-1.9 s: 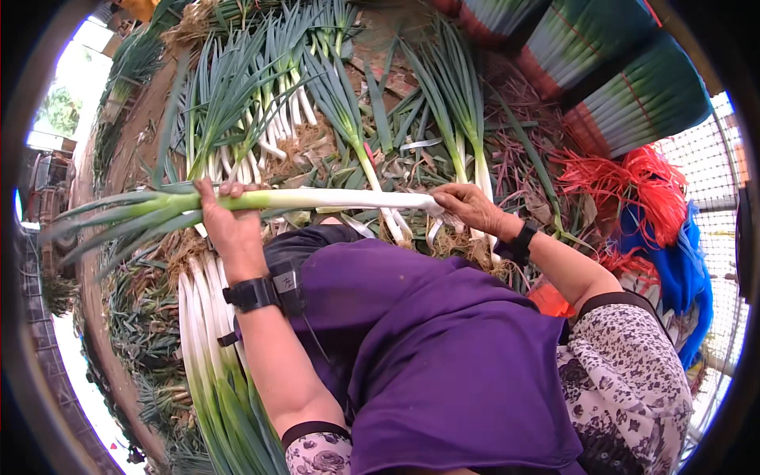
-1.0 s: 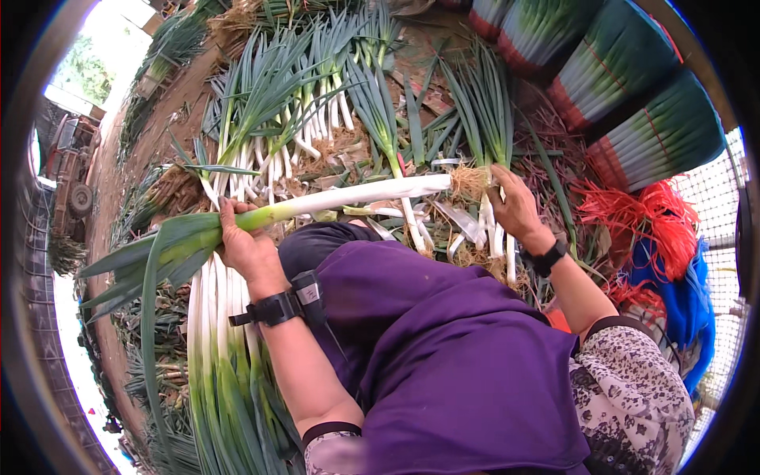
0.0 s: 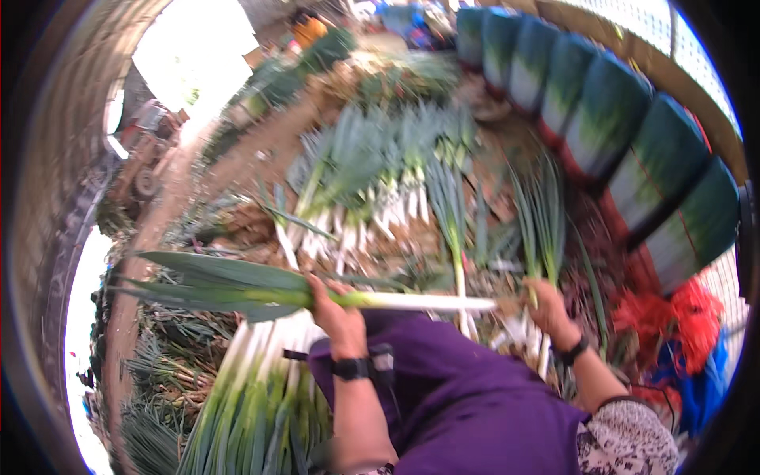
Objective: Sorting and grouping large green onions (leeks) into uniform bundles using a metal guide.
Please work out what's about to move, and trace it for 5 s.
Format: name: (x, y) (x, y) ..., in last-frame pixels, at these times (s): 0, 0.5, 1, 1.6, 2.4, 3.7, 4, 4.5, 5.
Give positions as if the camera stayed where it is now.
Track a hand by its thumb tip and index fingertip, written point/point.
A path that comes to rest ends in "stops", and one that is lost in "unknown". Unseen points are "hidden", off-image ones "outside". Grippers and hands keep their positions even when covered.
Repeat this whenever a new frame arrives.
large green onion with broad leaves: (327, 299) (295, 300) (224, 381) (257, 415) (268, 406) hidden hidden hidden hidden
large green onion with curved stem: (456, 252) (456, 252) (456, 252) (456, 252) (456, 252) (456, 252) (456, 252) (469, 243) (460, 244)
left hand: (310, 275)/(315, 275) (207, 314)/(219, 288) (141, 456)/(139, 443) (228, 451)/(212, 447) (234, 397)/(215, 389) (226, 402)/(220, 393) (219, 399)/(206, 392) (244, 354)/(234, 344) (447, 226)/(458, 240)
right hand: (524, 296)/(525, 289) (490, 315)/(479, 304) (347, 293)/(330, 288) (298, 307)/(288, 310) (272, 295)/(258, 295) (403, 320)/(403, 316) (470, 319)/(473, 322) (469, 307)/(471, 310) (505, 362)/(503, 360)

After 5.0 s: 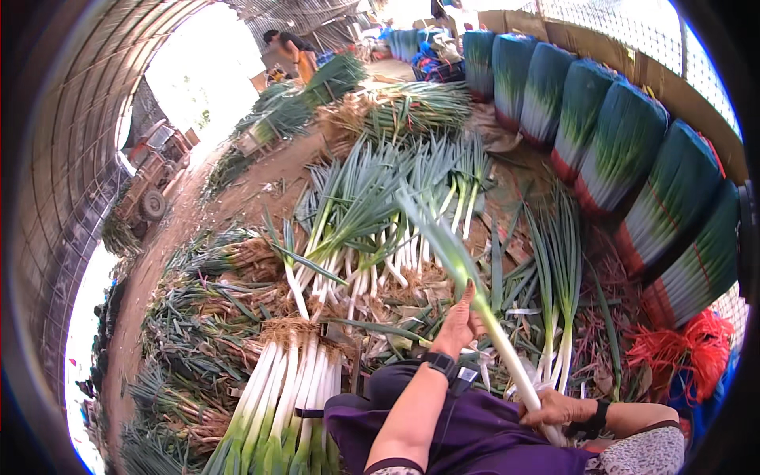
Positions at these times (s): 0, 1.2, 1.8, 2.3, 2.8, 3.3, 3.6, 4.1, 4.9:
large green onion with curved stem: (477, 303) (323, 352) (315, 367) (317, 373) (343, 340) (259, 367) (248, 467) (291, 462) (299, 463)
left hand: (465, 287)/(475, 298) (326, 339)/(330, 341) (310, 350)/(312, 353) (316, 370)/(324, 356) (329, 362)/(340, 349) (218, 430)/(207, 405) outside (268, 468)/(243, 465) outside/(278, 465)
right hand: (521, 422)/(520, 418) (461, 373)/(463, 362) (505, 355)/(513, 358) (499, 367)/(500, 354) (568, 361)/(574, 361) (443, 364)/(440, 348) (325, 341)/(310, 335) (326, 344)/(315, 344) (323, 346)/(310, 348)

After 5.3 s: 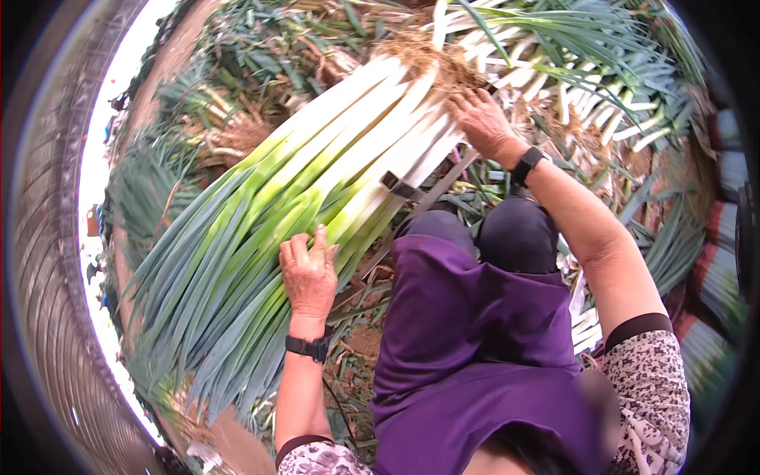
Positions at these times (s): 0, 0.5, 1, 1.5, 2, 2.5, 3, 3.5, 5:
large green onion: (626, 322) (626, 322) (613, 320) (638, 347) (623, 232) (305, 221) (323, 219) hidden hidden
thick large green onion: hidden hidden hidden (630, 321) (630, 321) (630, 321) (630, 321) (630, 321) (558, 154)
left hand: (333, 251)/(321, 228) (313, 234)/(300, 215) (437, 226)/(425, 216) (637, 268)/(651, 259) (653, 285)/(656, 282) (307, 236)/(289, 209) (324, 240)/(309, 221) (307, 232)/(305, 213) (629, 229)/(645, 228)
right hand: (468, 121)/(452, 101) (528, 283)/(533, 251) (565, 334)/(564, 342) (581, 385)/(583, 381) (590, 382)/(609, 359) (446, 102)/(426, 91) (443, 122)/(420, 112) (571, 191)/(571, 183) (579, 367)/(590, 352)

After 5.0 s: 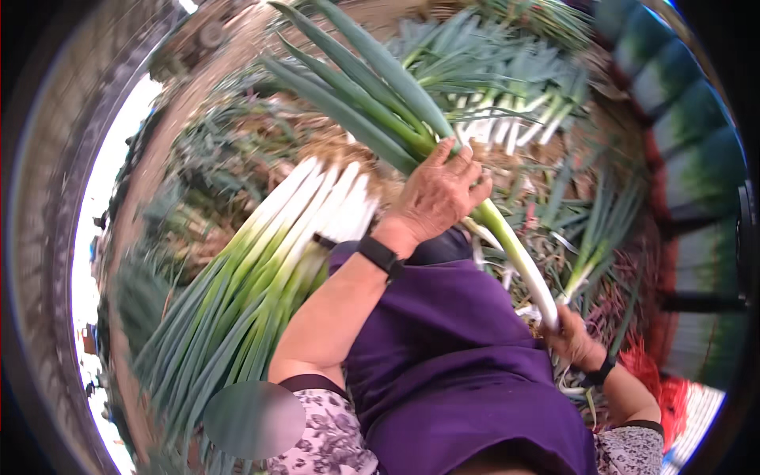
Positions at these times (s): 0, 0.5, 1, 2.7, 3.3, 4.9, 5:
thick large green onion: (457, 184) (245, 265) (285, 296) hidden hidden hidden hidden
large green onion: (584, 264) hidden hidden (567, 266) (591, 246) (386, 221) (388, 222)
left hand: (470, 189)/(484, 180) (233, 282)/(213, 270) (273, 298)/(259, 281) (263, 303)/(242, 282) (443, 232)/(431, 206) (363, 190)/(378, 194) (359, 191)/(375, 195)
right hand: (541, 332)/(544, 314) (337, 165)/(324, 155) (338, 195)/(327, 187) (540, 304)/(542, 308) (564, 307)/(568, 305) (544, 266)/(547, 262) (550, 270)/(551, 265)

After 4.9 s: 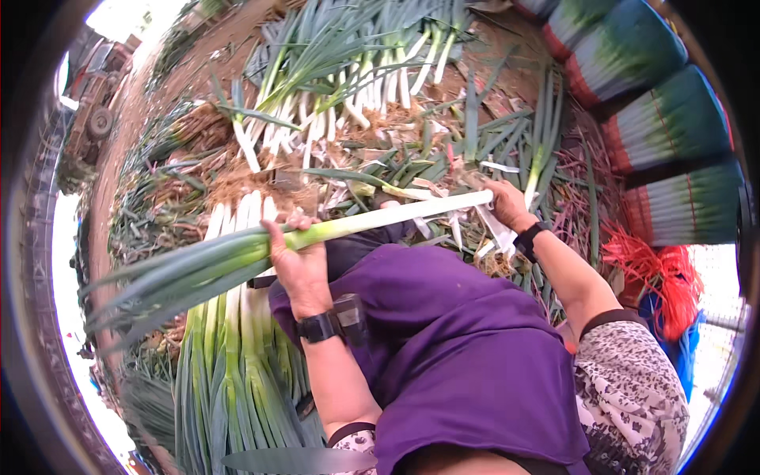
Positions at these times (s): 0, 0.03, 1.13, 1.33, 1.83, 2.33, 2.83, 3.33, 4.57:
large green onion: (297, 239) (299, 238) (246, 304) (254, 310) (254, 316) (250, 333) (244, 321) (195, 335) hidden
left hand: (262, 220)/(278, 216) (259, 223)/(276, 218) (220, 292)/(225, 287) (218, 306)/(219, 305) (221, 311)/(223, 314) (216, 340)/(227, 304) (267, 321)/(246, 311) (200, 362)/(177, 341) (233, 368)/(209, 363)
right hand: (486, 201)/(487, 196) (494, 201)/(494, 196) (416, 240)/(417, 235) (452, 205)/(455, 205) (455, 211)/(456, 205) (471, 219)/(459, 191) (440, 219)/(425, 210) (252, 179)/(239, 180) (522, 252)/(526, 254)

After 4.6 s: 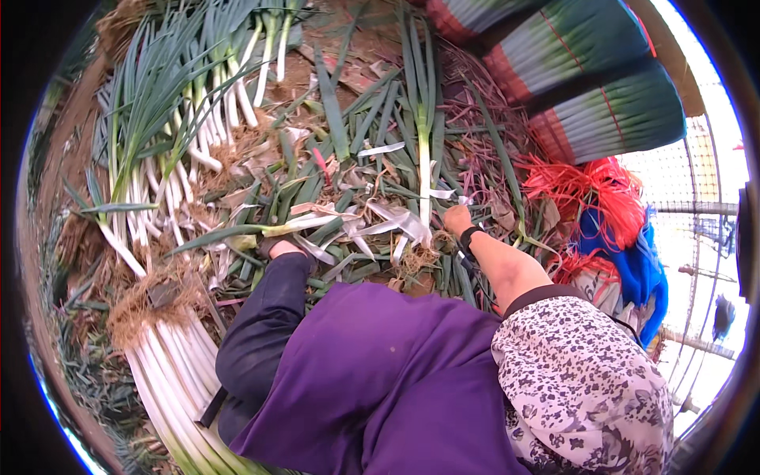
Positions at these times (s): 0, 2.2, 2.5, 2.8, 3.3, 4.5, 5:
large green onion: (424, 133) (193, 366) (207, 376) (210, 382) (218, 400) (192, 469) (233, 438)
left hand: outside (148, 446)/(141, 406) (156, 452)/(150, 414) (167, 462)/(158, 426) (167, 472)/(154, 428) outside (228, 467)/(206, 470)
right hand: (444, 221)/(449, 221) (390, 287)/(383, 271) (389, 249)/(391, 253) (394, 277)/(384, 272) (415, 239)/(416, 228) (121, 333)/(111, 339) (140, 332)/(136, 341)

